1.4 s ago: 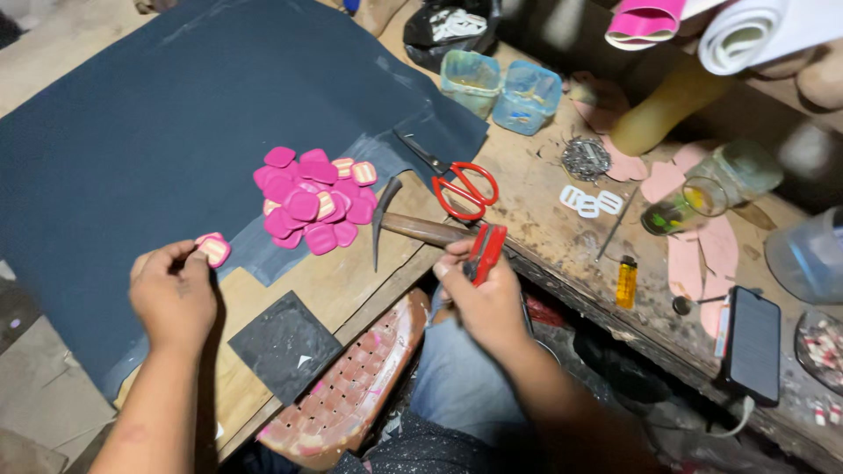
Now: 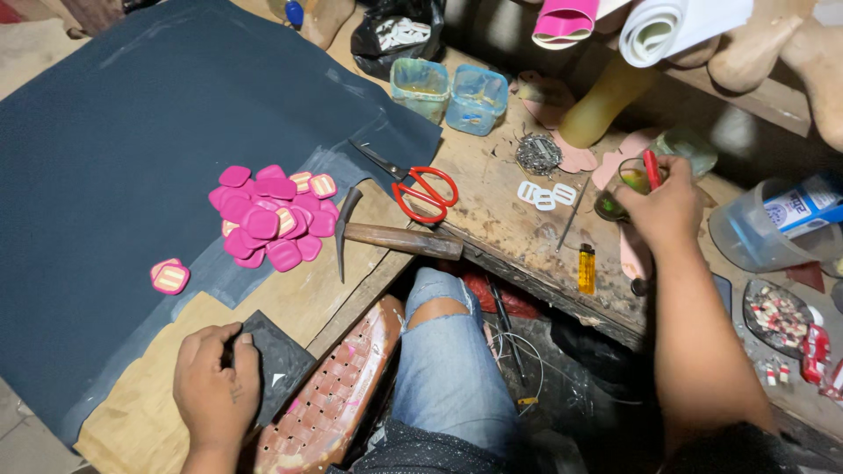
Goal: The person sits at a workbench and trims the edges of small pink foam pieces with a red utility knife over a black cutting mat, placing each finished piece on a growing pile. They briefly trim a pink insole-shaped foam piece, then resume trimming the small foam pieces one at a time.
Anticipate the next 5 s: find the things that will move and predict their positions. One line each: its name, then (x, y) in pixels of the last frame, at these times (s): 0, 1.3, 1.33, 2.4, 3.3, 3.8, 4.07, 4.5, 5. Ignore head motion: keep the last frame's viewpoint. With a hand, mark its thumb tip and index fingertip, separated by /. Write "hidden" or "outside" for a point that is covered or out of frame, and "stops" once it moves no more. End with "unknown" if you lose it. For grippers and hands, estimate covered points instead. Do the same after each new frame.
red utility knife: (652, 170) (615, 157) (621, 164) (624, 161) (353, 292) (357, 323) (356, 329) (378, 346) (373, 348)
drinking glass with flower print: (622, 191) (462, 121) stops
pale pink insole: (635, 253) hidden hidden (581, 190) (265, 367) (273, 388) stops
black square cutting mat: (273, 367) (278, 345) stops
left hand: (244, 338)/(236, 330) (249, 320)/(243, 312) (248, 321)/(243, 313) (251, 321)/(236, 307) (257, 342)/(244, 324) (265, 354)/(265, 331) stops
right hand: (611, 188)/(660, 161) (594, 174)/(630, 170) (597, 182)/(633, 178) (602, 169)/(617, 179) (395, 289)/(388, 286) (372, 352)/(353, 315) (370, 356)/(346, 330) (381, 340)/(363, 327) (380, 344)/(359, 336)

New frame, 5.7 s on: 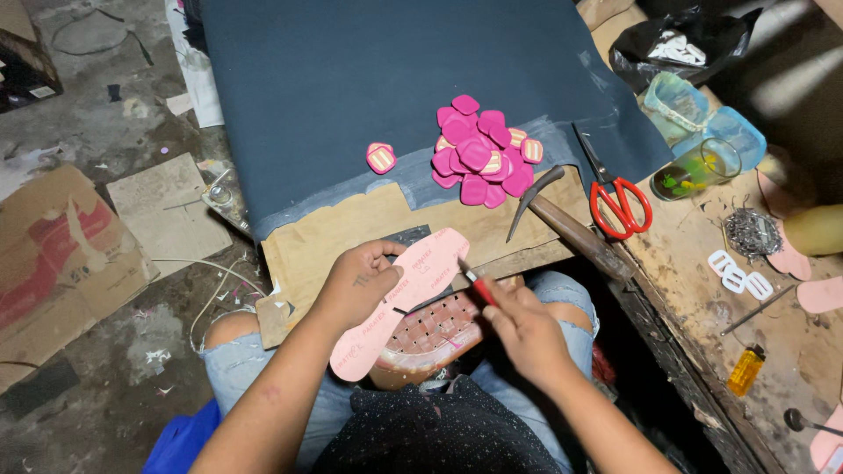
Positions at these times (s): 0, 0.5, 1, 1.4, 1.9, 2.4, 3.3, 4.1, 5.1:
red utility knife: (481, 287) (471, 297) (460, 325) (469, 308) (469, 313) (488, 329) (460, 315) (492, 298) (517, 290)
pale pink insole: (399, 303) (399, 303) (399, 304) (398, 304) (397, 303) (397, 304) (396, 303) (394, 303) (311, 211)
left hand: (399, 274)/(407, 255) (400, 271)/(407, 255) (400, 273)/(409, 257) (400, 273)/(407, 256) (399, 273)/(406, 258) (398, 275)/(408, 259) (395, 273)/(404, 258) (395, 273)/(402, 258) (417, 190)/(414, 171)
right hand: (491, 315)/(489, 282) (478, 328)/(476, 295) (473, 332)/(467, 297) (481, 337)/(477, 299) (477, 341)/(472, 307) (496, 322)/(479, 302) (474, 334)/(468, 297) (499, 314)/(497, 280) (522, 318)/(531, 286)

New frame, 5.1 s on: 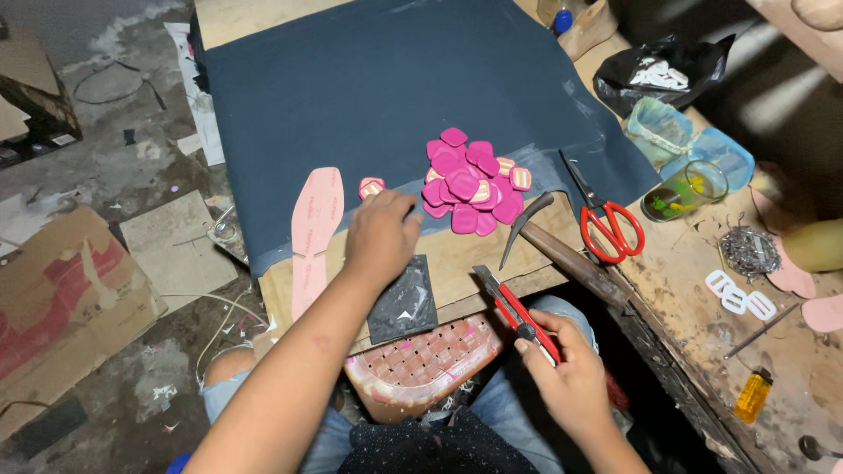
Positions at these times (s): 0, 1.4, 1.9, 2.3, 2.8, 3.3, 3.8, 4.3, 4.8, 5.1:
red utility knife: (519, 316) (521, 306) (491, 304) (489, 311) (469, 319) (467, 322) (463, 315) (479, 306) (468, 318) (445, 322)
left hand: (416, 220)/(413, 201) (397, 308)/(397, 276) (378, 316)/(388, 284) (400, 287)/(393, 275) (403, 311)/(400, 293) (406, 309)/(401, 294) (407, 305)/(403, 295) (404, 308)/(400, 293) (402, 301)/(393, 277) (401, 303)/(390, 277)
right hand: (525, 344)/(533, 312) (485, 286)/(493, 268) (463, 290)/(457, 278) (458, 293)/(458, 276) (433, 306)/(441, 281) (426, 304)/(435, 282) (424, 299)/(430, 284) (437, 298)/(438, 289) (431, 302)/(440, 282) (411, 305)/(418, 283)

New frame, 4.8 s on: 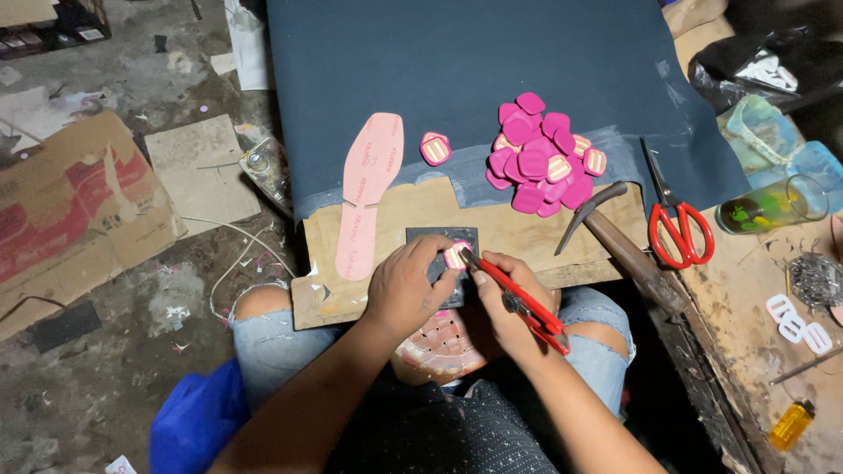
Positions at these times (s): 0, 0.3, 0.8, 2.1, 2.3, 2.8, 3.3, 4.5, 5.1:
red utility knife: (516, 299) (495, 300) (496, 314) (532, 313) (524, 308) (506, 302) (481, 315) (539, 293) (541, 293)
small pink foam piece: (457, 255) (456, 255) (458, 254) (452, 259) (451, 263) (449, 263) (450, 261) (454, 142) (460, 149)
left hand: (453, 270)/(447, 243) (452, 272)/(445, 244) (451, 269)/(447, 245) (447, 259)/(454, 239) (446, 262)/(446, 250) (446, 277)/(439, 252) (441, 280)/(438, 253) (443, 141)/(433, 124) (462, 192)/(465, 180)
right hand: (481, 276)/(491, 256) (462, 277)/(472, 255) (467, 287)/(471, 268) (497, 292)/(502, 268) (487, 284)/(490, 261) (469, 286)/(475, 262) (451, 284)/(454, 269) (511, 269)/(515, 250) (511, 270)/(514, 251)

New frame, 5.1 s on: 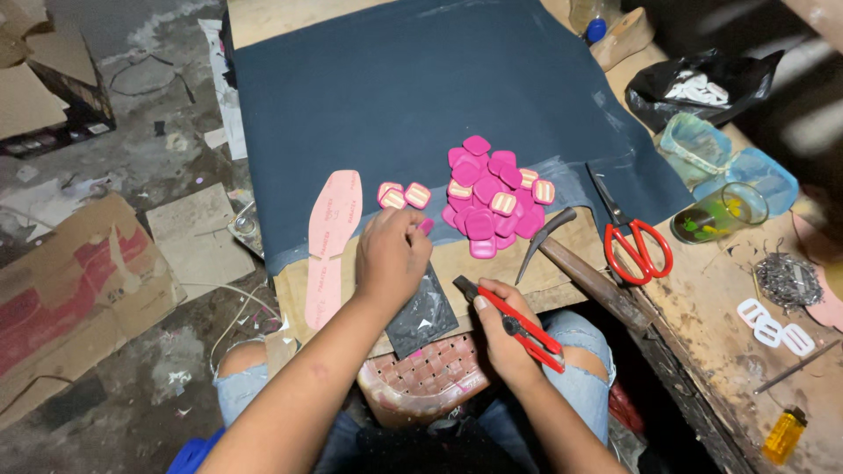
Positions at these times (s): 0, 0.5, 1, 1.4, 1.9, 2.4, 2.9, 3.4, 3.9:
red utility knife: (514, 323) (504, 322) (480, 322) (475, 319) (506, 306) (490, 285) (509, 303) (505, 321) (474, 333)
black square cutting mat: (418, 311) (418, 311) (418, 311) (418, 311) (418, 311) (406, 299) (412, 304) stops
small pink foam piece: (424, 226) (421, 298) (419, 296) (420, 293) (422, 294) (418, 307) stops
left hand: (420, 235)/(422, 224) (415, 320)/(418, 291) (418, 314)/(413, 298) (420, 311)/(418, 300) (422, 311)/(418, 289) (413, 328)/(412, 297) (409, 322)/(420, 292) (423, 321)/(407, 292) (409, 324)/(404, 302)
right hand: (481, 303)/(484, 284) (468, 305)/(472, 285) (443, 304)/(451, 283) (437, 301)/(441, 289) (467, 287)/(466, 272) (454, 269)/(448, 259) (479, 281)/(471, 270) (468, 301)/(469, 286) (434, 317)/(439, 297)

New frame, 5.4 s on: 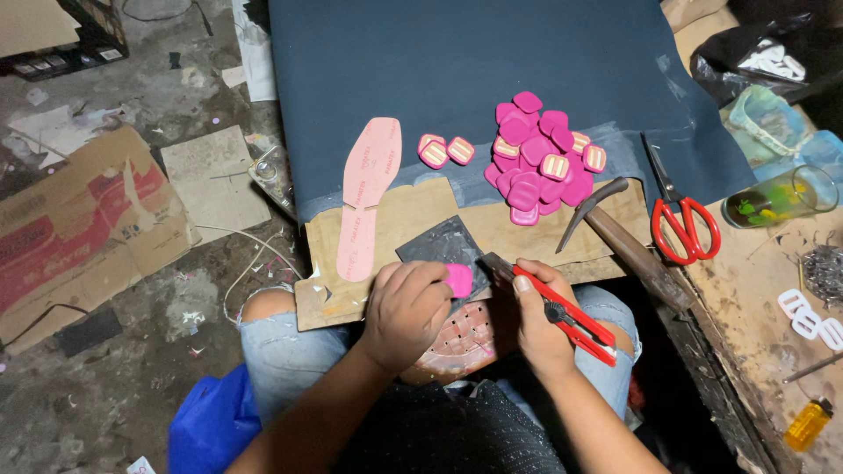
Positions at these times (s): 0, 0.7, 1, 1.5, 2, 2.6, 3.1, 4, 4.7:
red utility knife: (553, 308) (520, 301) (516, 306) (504, 311) (553, 274) (554, 274) (556, 278) (514, 278) (508, 273)
small pink foam piece: (456, 280) (456, 268) (458, 268) (458, 266) (454, 246) (463, 163) stops
small pink foam piece: (506, 147) (506, 147) (506, 147) (506, 147) (506, 147) (507, 151) (480, 200) (451, 254) (451, 252)
left hand: (445, 295)/(446, 292) (451, 284)/(445, 266) (453, 288)/(447, 273) (454, 286)/(449, 274) (456, 253)/(453, 239) (512, 200)/(528, 182) (468, 208)/(470, 199) (449, 270)/(444, 255) (450, 269)/(445, 262)
right hand: (522, 282)/(523, 266) (484, 280)/(490, 262) (479, 282)/(487, 265) (469, 284)/(476, 273) (526, 247)/(528, 235) (525, 249)/(524, 237) (525, 256)/(525, 243) (475, 264)/(480, 245) (470, 262)/(470, 254)

